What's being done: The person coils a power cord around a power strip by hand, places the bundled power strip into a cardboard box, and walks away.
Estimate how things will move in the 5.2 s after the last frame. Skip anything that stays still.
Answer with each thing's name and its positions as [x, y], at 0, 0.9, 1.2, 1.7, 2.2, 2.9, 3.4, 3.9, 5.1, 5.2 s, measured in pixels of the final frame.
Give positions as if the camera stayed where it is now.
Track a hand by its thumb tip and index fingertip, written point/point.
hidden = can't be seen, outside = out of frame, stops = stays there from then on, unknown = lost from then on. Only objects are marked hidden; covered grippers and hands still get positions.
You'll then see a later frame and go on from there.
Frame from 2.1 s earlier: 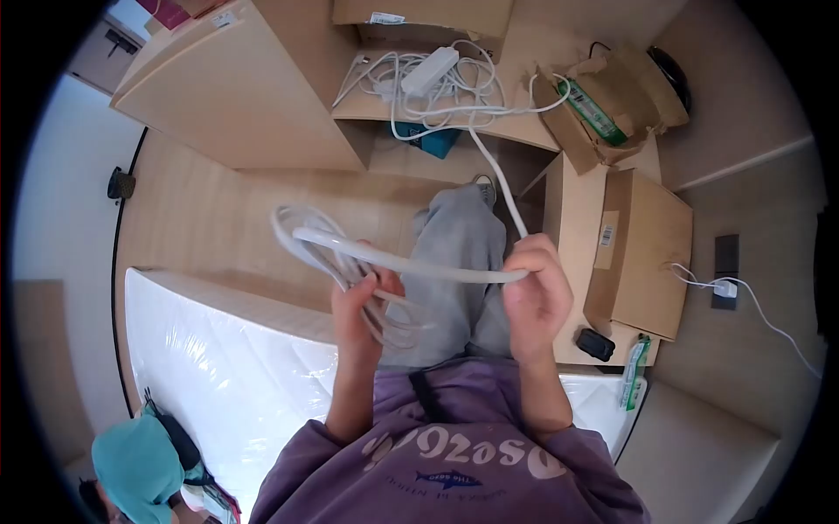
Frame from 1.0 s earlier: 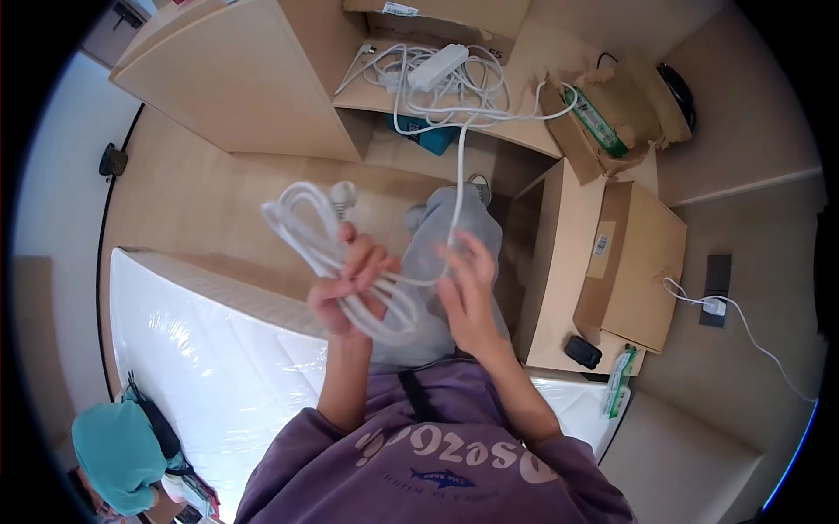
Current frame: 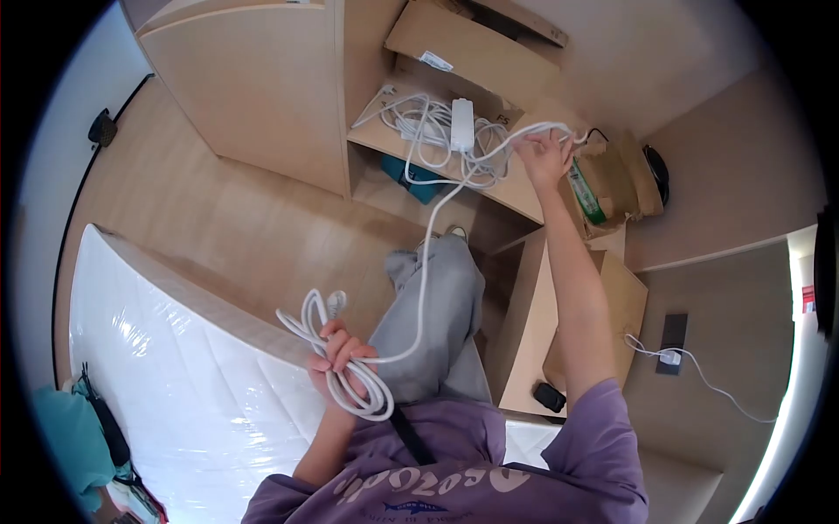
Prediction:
white power strip with long cord: [338, 356] [291, 395] [345, 400] [325, 400] [328, 420] [337, 377] [401, 320] [273, 416] [407, 264] [413, 258]
left hand: [327, 363]/[324, 335] [268, 418]/[271, 432] [314, 414]/[312, 439] [313, 417]/[308, 404] [320, 424]/[316, 409] [364, 402]/[356, 384] [417, 365]/[404, 345] outside unknown
right hand: [524, 145]/[532, 138] [469, 242]/[474, 215] [477, 212]/[459, 212] [609, 104]/[608, 102] [671, 139]/[682, 134] [603, 344]/[649, 325] [438, 360]/[451, 315] [435, 252]/[428, 248] unknown

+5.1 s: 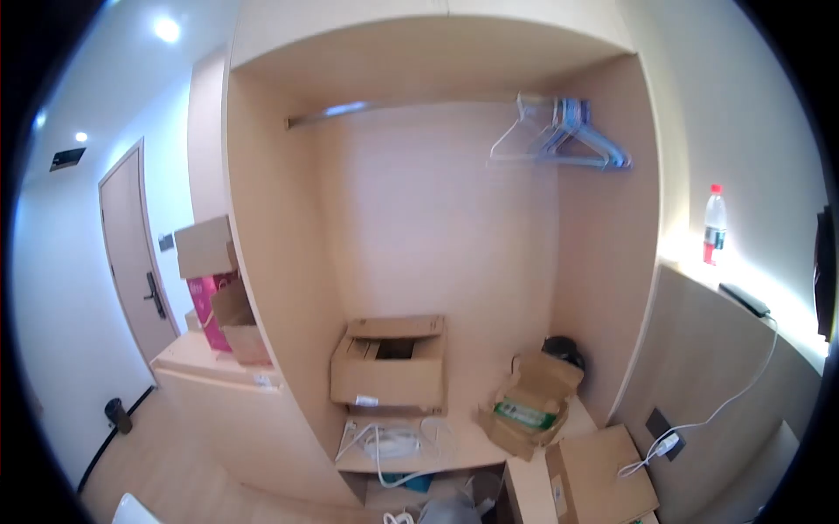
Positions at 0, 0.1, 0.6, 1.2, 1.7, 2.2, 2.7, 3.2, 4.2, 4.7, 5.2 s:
white power strip with long cord: outside outside [371, 518] [375, 490] [327, 485] [345, 480] [354, 478] [346, 476] outside [289, 504] [385, 488]

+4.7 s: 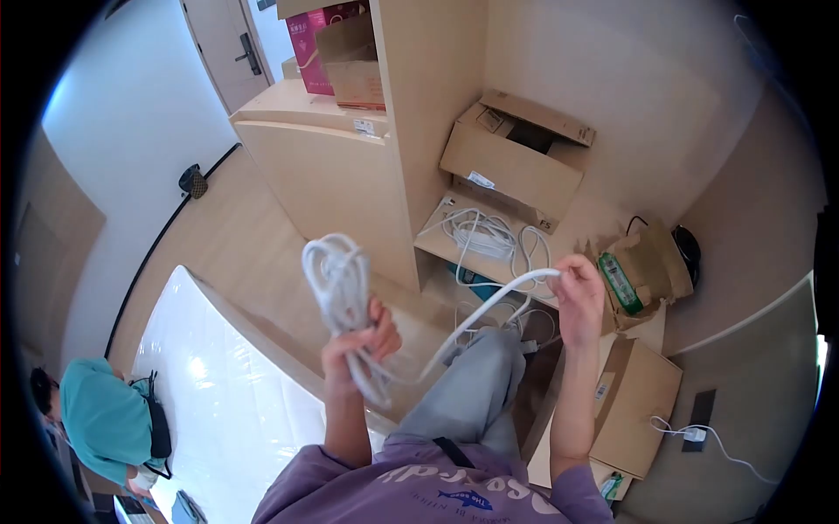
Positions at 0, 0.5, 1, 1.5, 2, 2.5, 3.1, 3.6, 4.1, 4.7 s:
white power strip with long cord: [347, 312] [479, 315] [468, 315] [383, 319] [373, 326] [482, 338] [472, 360] [456, 351] [475, 339] [473, 331]
left hand: [365, 336]/[372, 318] [491, 345]/[496, 327] [487, 352]/[488, 312] [379, 319]/[381, 304] [373, 332]/[391, 319] [479, 347]/[495, 339] [454, 351]/[472, 361] [467, 381]/[478, 356] [476, 361]/[495, 338] [492, 350]/[495, 324]
right hand: [551, 283]/[553, 262] [556, 282]/[552, 275] [513, 306]/[525, 288] [490, 345]/[482, 339] [539, 317]/[538, 307] [508, 341]/[528, 343] [503, 360]/[537, 332] [574, 338]/[571, 339] [580, 329]/[567, 331] [492, 363]/[501, 327]

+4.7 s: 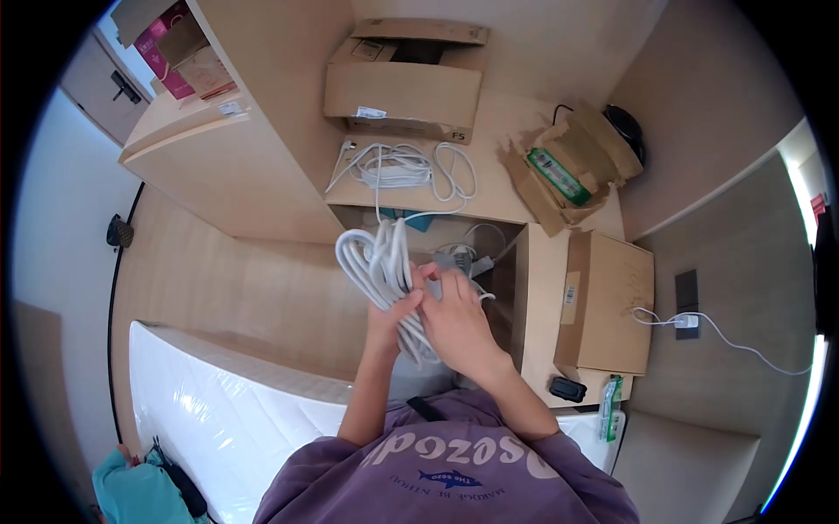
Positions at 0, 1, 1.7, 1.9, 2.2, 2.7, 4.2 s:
white power strip with long cord: [388, 282] [434, 344] [407, 286] [390, 288] [333, 305] [301, 327] [395, 337]
left hand: [415, 297]/[413, 265] [439, 402]/[455, 369] [429, 298]/[421, 277] [401, 292]/[408, 275] [322, 310]/[322, 289] [291, 383]/[305, 344] [359, 357]/[400, 351]
right hand: [422, 310]/[417, 267] [430, 296]/[424, 283] [438, 306]/[438, 266] [424, 330]/[418, 289] [429, 332]/[434, 290] [467, 283]/[461, 275] [461, 290]/[479, 262]

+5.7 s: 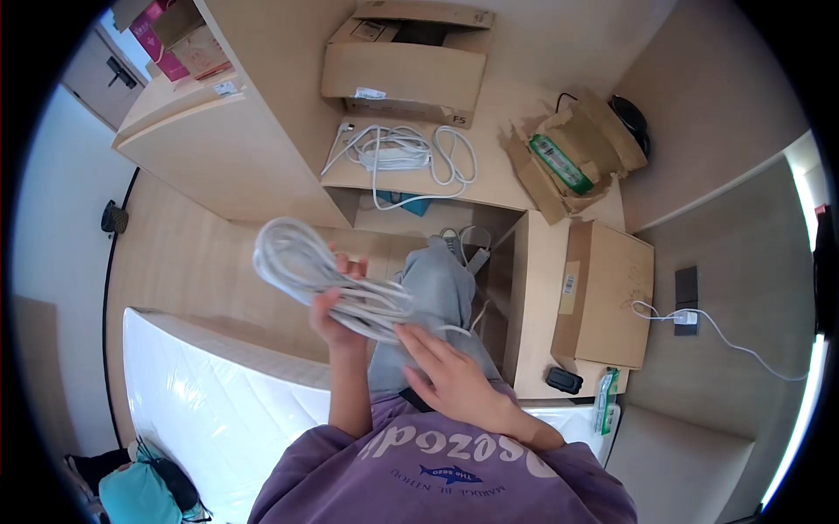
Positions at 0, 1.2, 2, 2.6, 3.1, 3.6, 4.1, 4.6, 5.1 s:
white power strip with long cord: [330, 282] [285, 339] [397, 280] [448, 296] [454, 292] [450, 290] [413, 300] [364, 309] [356, 333]
left hand: [330, 296]/[332, 245] [256, 354]/[253, 343] [436, 307]/[419, 269] [452, 305]/[437, 268] [472, 312]/[449, 268] [474, 320]/[449, 271] [446, 345]/[433, 273] [353, 302]/[356, 274] [337, 361]/[342, 319]
right hand: [411, 365]/[405, 327] [518, 322]/[515, 299] [489, 271]/[495, 264] [529, 279]/[530, 260] [515, 286]/[522, 262] [520, 295]/[524, 261] [447, 301]/[451, 268] [452, 349]/[442, 340] [486, 295]/[469, 298]

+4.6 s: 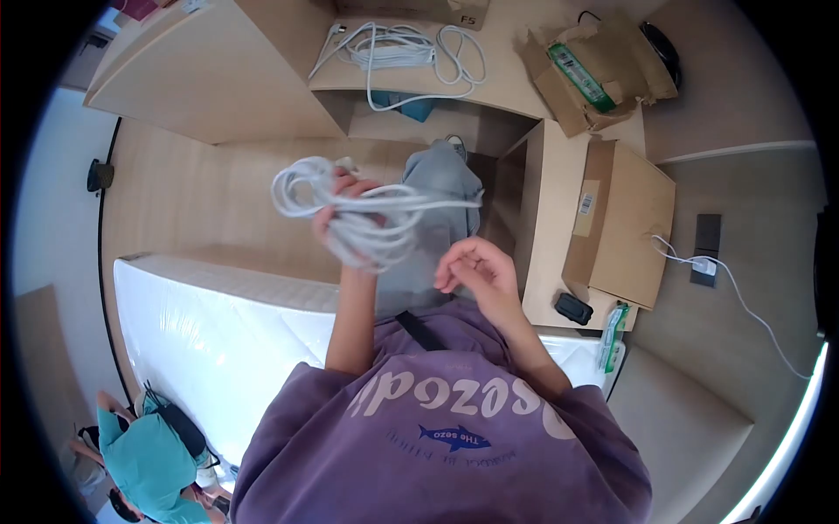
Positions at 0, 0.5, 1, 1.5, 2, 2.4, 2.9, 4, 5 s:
white power strip with long cord: [351, 216] [341, 245] [329, 224] [441, 229] [449, 244] [377, 249] [348, 200] [342, 198] [366, 227]
left hand: [337, 208]/[341, 175] [312, 283]/[315, 227] [309, 236]/[366, 181] [439, 248]/[476, 214] [458, 284]/[485, 252] [344, 296]/[401, 266] [387, 230]/[376, 192] [359, 217]/[328, 156] [342, 266]/[395, 168]
right hand: [458, 264]/[446, 253] [497, 203]/[477, 206] [531, 206]/[535, 216] [556, 193]/[566, 199] [549, 172]/[520, 193] [485, 194]/[486, 185] [541, 168]/[531, 196] [407, 274]/[401, 238] [449, 252]/[467, 211]

